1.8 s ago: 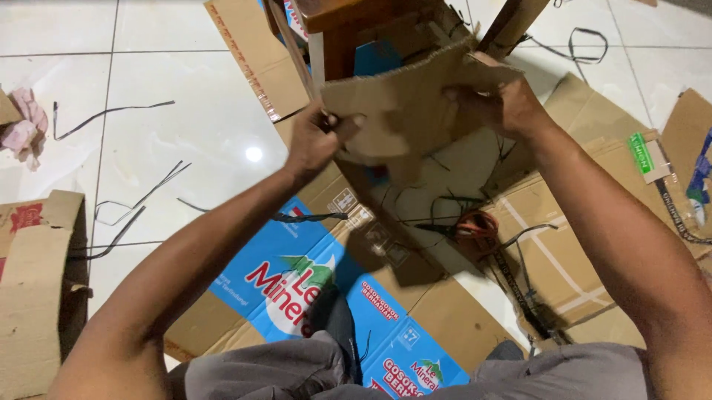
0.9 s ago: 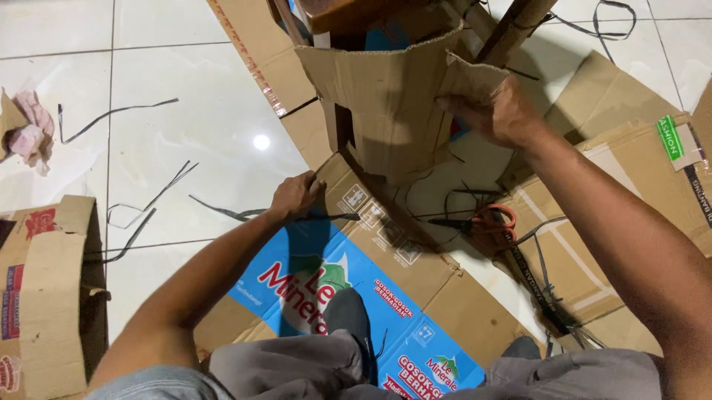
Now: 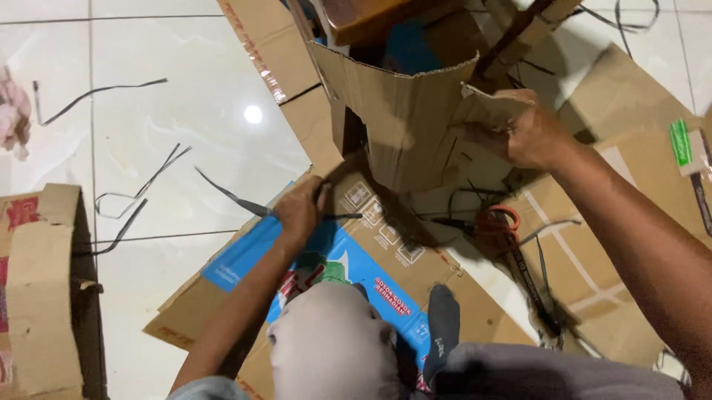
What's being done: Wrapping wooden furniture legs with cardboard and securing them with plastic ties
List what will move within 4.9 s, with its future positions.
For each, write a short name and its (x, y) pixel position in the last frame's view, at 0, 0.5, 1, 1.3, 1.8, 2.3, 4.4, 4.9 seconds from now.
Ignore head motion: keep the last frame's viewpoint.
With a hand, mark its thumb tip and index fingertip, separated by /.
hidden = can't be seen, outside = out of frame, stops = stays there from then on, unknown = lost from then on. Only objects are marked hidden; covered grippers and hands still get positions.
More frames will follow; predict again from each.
creased brown cardboard piece: (406, 117) (438, 202) (339, 186) (275, 194) (304, 181) (322, 184) (343, 178) (347, 179)
large flattened Le Minerale box: (356, 272) (322, 275) (316, 292) (307, 296) (333, 285) (333, 285) hidden hidden
left hand: (329, 190)/(321, 188) (404, 293)/(396, 269) (329, 289)/(303, 266) (318, 301)/(296, 269) (203, 331)/(190, 327) (260, 228)/(260, 217) (316, 209)/(337, 195) (318, 212)/(341, 195)
right hand: (456, 129)/(472, 138) (409, 174)/(424, 166) (345, 208)/(341, 202) (295, 243)/(283, 239) (348, 201)/(356, 199) (401, 287)/(427, 287) unknown

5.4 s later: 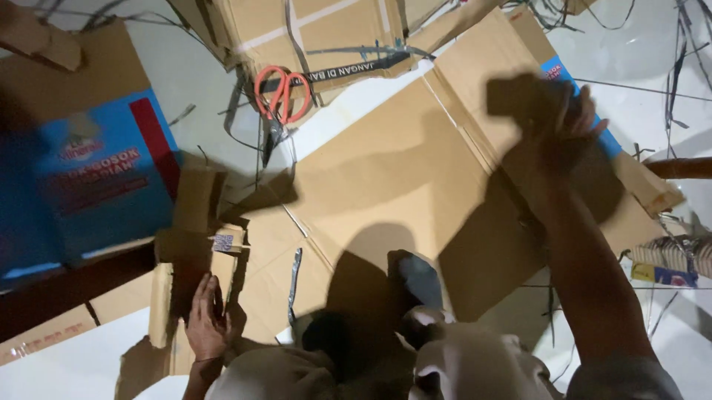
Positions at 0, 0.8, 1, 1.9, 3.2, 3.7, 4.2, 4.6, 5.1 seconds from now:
creased brown cardboard piece: (195, 267) (236, 257) (240, 257) (205, 317) (36, 306) (28, 311) outside (10, 332) (38, 326)
large flattened Le Minerale box: (412, 194) (409, 186) (404, 192) outside stops
left hand: (228, 308)/(215, 280) (280, 279)/(270, 255) (282, 282)/(272, 257) (162, 362)/(175, 335) (51, 369)/(4, 372) (64, 365)/(22, 351) (31, 382)/outside (20, 377)/outside (56, 388)/(28, 379)
right hand: (557, 107)/(541, 109) (494, 152)/(514, 119) (480, 142)/(501, 113) (239, 288)/(243, 264) (98, 290)/(85, 268) (86, 273)/(13, 236) outside outside (88, 212)/(79, 204)

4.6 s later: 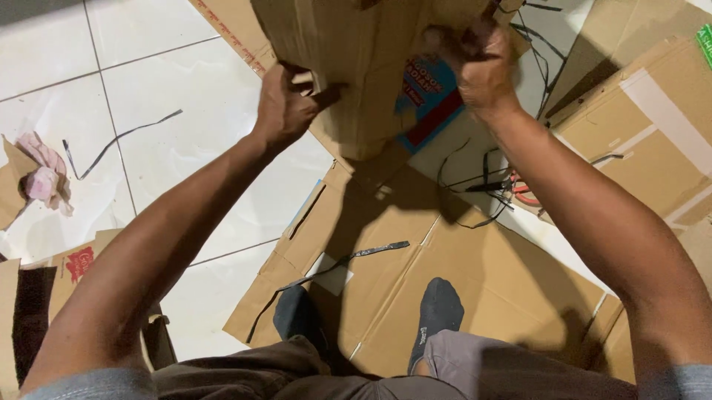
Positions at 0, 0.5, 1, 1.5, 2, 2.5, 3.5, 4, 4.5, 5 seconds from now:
creased brown cardboard piece: (358, 67) (365, 83) (378, 188) (370, 195) (371, 197) (452, 187) (483, 131) (487, 132) stops
orange-handled scissors: (512, 188) (512, 188) (512, 188) (512, 188) (514, 184) (536, 163) (483, 228) (460, 249) (453, 236) (457, 233)
left hand: (345, 88)/(318, 62) (355, 117)/(343, 94) (376, 164)/(358, 144) (349, 154)/(340, 142) (315, 240)/(308, 242) (390, 212)/(374, 189) (412, 164)/(407, 159) (412, 156)/(397, 147) (412, 167)/(410, 161) (412, 175)/(410, 168)
right hand: (443, 42)/(452, 17) (464, 87)/(471, 80) (444, 182)/(445, 183) (523, 185)/(519, 166) (535, 193)/(525, 160) (533, 185)/(539, 160) (486, 230)/(476, 212) (458, 246)/(446, 238) (446, 227)/(442, 230) (444, 214)/(444, 227)

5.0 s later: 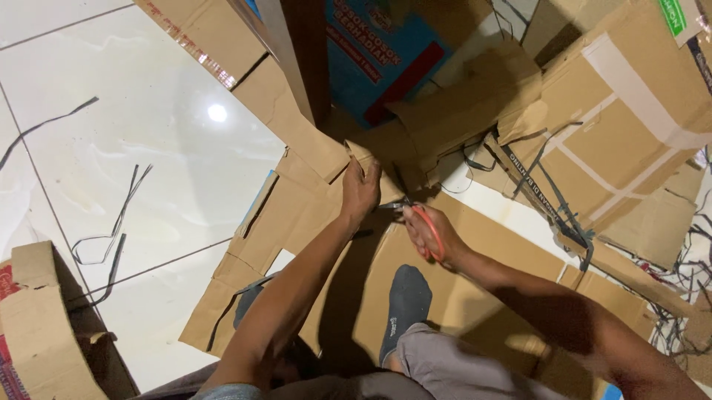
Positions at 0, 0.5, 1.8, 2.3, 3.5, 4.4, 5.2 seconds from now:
creased brown cardboard piece: (451, 113) (461, 124) (459, 130) (459, 122) (457, 126) (406, 85) (314, 66)
orange-handled scissors: (421, 224) (422, 219) (415, 234) (414, 227) (463, 238) (467, 229) (467, 229)
small cardboard offcut: hidden hidden hidden (378, 195) (362, 206) (360, 217) (360, 217)
left hand: (372, 163)/(369, 155) (377, 174)/(380, 175) (371, 170)/(369, 179) (374, 175)/(370, 178) (359, 198)/(343, 180) (367, 100)/(395, 65) outside
right hand: (405, 206)/(407, 220) (409, 206)/(408, 217) (399, 204)/(399, 228) (395, 190)/(403, 220) (465, 249)/(454, 225) (441, 97)/outside (339, 41)/outside

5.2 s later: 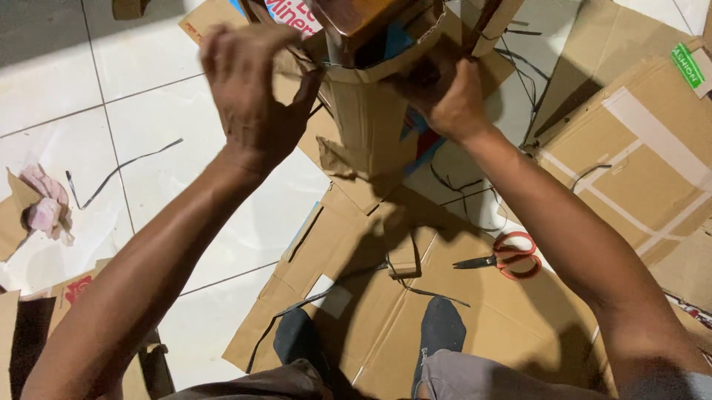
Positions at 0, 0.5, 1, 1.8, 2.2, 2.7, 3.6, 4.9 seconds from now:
creased brown cardboard piece: (369, 111) (356, 107) (366, 105) (361, 104) (358, 113) (358, 118) (393, 109) (373, 135)
left hand: (318, 64)/(300, 38) (315, 60)/(264, 29) (328, 52)/(346, 23) (323, 49)/(341, 36) (328, 53)/(334, 24) (337, 72)/(308, 29) (373, 148)/(353, 95) (401, 84)/(414, 69)
right hand: (393, 92)/(417, 55) (370, 87)/(412, 35) (402, 88)/(411, 94) (402, 58)/(411, 18) (356, 82)/(409, 21) (352, 82)/(411, 16) (452, 117)/(477, 73) (385, 119)/(395, 109)

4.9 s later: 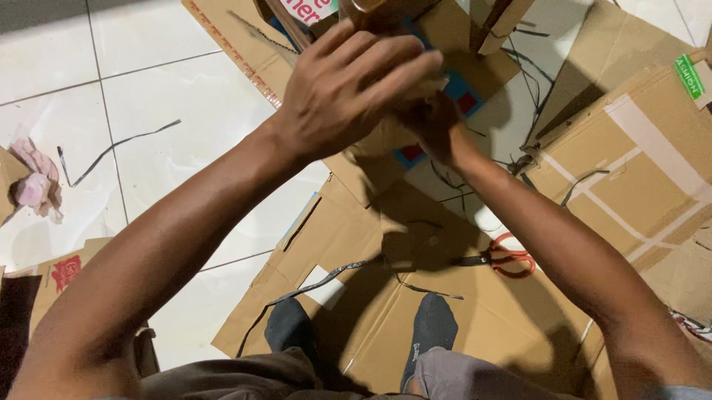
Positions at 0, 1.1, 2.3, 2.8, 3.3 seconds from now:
creased brown cardboard piece: (378, 128) (365, 76) (366, 85) stops
left hand: (415, 73)/(431, 57) (381, 80)/(322, 27) (376, 86)/(369, 55) (372, 93)/(363, 71) (360, 68)/(343, 21)
right hand: (391, 112)/(401, 102) (391, 75)/(388, 55) (341, 71)/(351, 23) (344, 68)/(352, 29) (341, 74)/(376, 13)

